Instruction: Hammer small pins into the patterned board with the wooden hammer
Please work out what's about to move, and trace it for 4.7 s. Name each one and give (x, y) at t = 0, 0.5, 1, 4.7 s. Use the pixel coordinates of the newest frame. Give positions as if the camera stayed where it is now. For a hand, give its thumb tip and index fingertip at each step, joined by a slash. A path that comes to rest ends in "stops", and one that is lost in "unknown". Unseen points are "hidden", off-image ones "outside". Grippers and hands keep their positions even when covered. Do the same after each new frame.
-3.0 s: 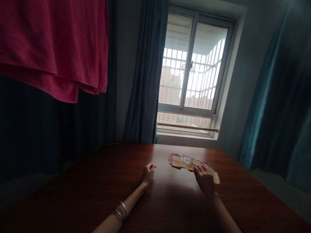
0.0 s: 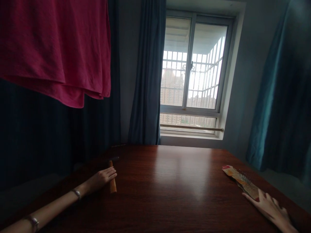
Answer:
patterned cardboard board: (245, 184) (195, 167) (148, 163) (141, 166)
wooden-handled hammer: (112, 175) (105, 179) (100, 182) (98, 187)
bunch of small metal pins: (244, 178) (195, 162) (150, 159) (136, 163)
left hand: (109, 176)/(117, 176) (102, 179)/(110, 179) (98, 182)/(107, 182) (131, 163)/(132, 164)
right hand: (250, 196)/(255, 191) (196, 176)/(203, 169) (150, 174)/(158, 162) unknown

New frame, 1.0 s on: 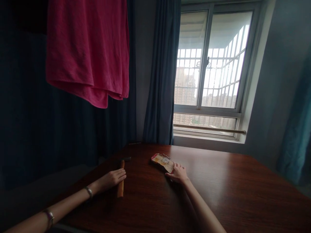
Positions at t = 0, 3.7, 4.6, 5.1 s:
patterned cardboard board: (164, 163) (157, 166) (155, 166) (155, 166)
bunch of small metal pins: (165, 159) (152, 162) stops
left hand: (120, 177)/(127, 178) (148, 161)/(148, 162) (147, 159)/(148, 161) (145, 159)/(146, 161)

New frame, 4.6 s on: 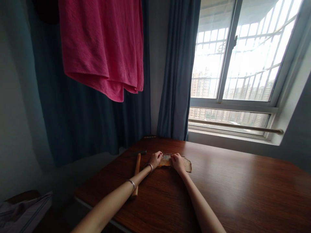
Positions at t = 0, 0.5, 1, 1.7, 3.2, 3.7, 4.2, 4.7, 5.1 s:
bunch of small metal pins: (166, 157) (167, 157) (167, 158) (167, 157) (167, 157) (167, 157) (167, 157) (167, 160) (165, 169)
left hand: (162, 154)/(163, 156) (161, 154)/(161, 156) (163, 172)/(162, 171) (165, 155)/(165, 157) (166, 157)/(166, 157) (166, 155)/(166, 156) (165, 154)/(165, 154) (164, 166)/(164, 163) (169, 158)/(169, 154)
right hand: (173, 158)/(171, 158) (174, 156)/(174, 158) (172, 170)/(173, 169) (172, 157)/(171, 158) (171, 158)/(169, 157) (172, 157)/(170, 157) (172, 155)/(171, 156) (171, 167)/(172, 165) (171, 167)/(172, 160)

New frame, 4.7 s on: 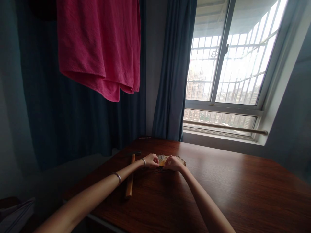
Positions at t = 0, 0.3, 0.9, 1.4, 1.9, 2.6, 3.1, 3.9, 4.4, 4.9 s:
patterned cardboard board: (164, 162) (164, 162) (164, 162) (164, 162) (164, 162) (164, 162) (164, 162) (168, 158) stops
bunch of small metal pins: (162, 161) (160, 168) stops
left hand: (159, 166)/(159, 164) (163, 158)/(163, 155) (166, 156)/(165, 156) (165, 155)/(164, 155) (162, 158)/(163, 155) (162, 155)/(163, 155) (154, 168)/(155, 167) (154, 170)/(158, 171) (135, 169)/(135, 157) (139, 169)/(142, 158)

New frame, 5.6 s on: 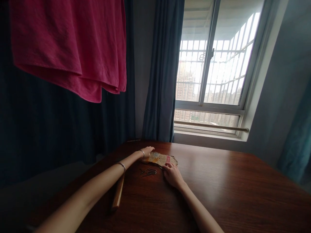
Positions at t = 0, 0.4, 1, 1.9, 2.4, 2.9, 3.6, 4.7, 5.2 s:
patterned cardboard board: (160, 159) (162, 159) (161, 159) (162, 157) (165, 160) (165, 162) (169, 160) (203, 182) (202, 181)
left hand: (149, 154)/(155, 150) (157, 152)/(158, 153) (160, 152)/(158, 154) (157, 150)/(158, 151) (159, 154)/(160, 156) (162, 155)/(160, 157) (168, 157)/(165, 156) (200, 179)/(200, 179) (197, 177)/(199, 174)
right hand: (166, 172)/(162, 167) (166, 172)/(162, 166) (167, 172)/(163, 167) (169, 169)/(165, 164) (179, 166)/(175, 162) (166, 173)/(164, 168) (170, 171)/(167, 167) (209, 181)/(208, 184) (208, 185)/(206, 184)

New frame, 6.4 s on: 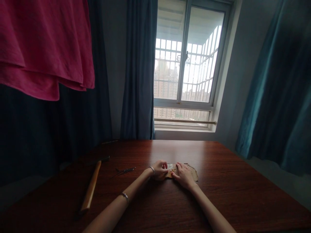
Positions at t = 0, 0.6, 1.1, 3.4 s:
left hand: (168, 171)/(167, 169) (167, 173)/(164, 170) (137, 169)/(138, 169) (165, 165)/(165, 164)

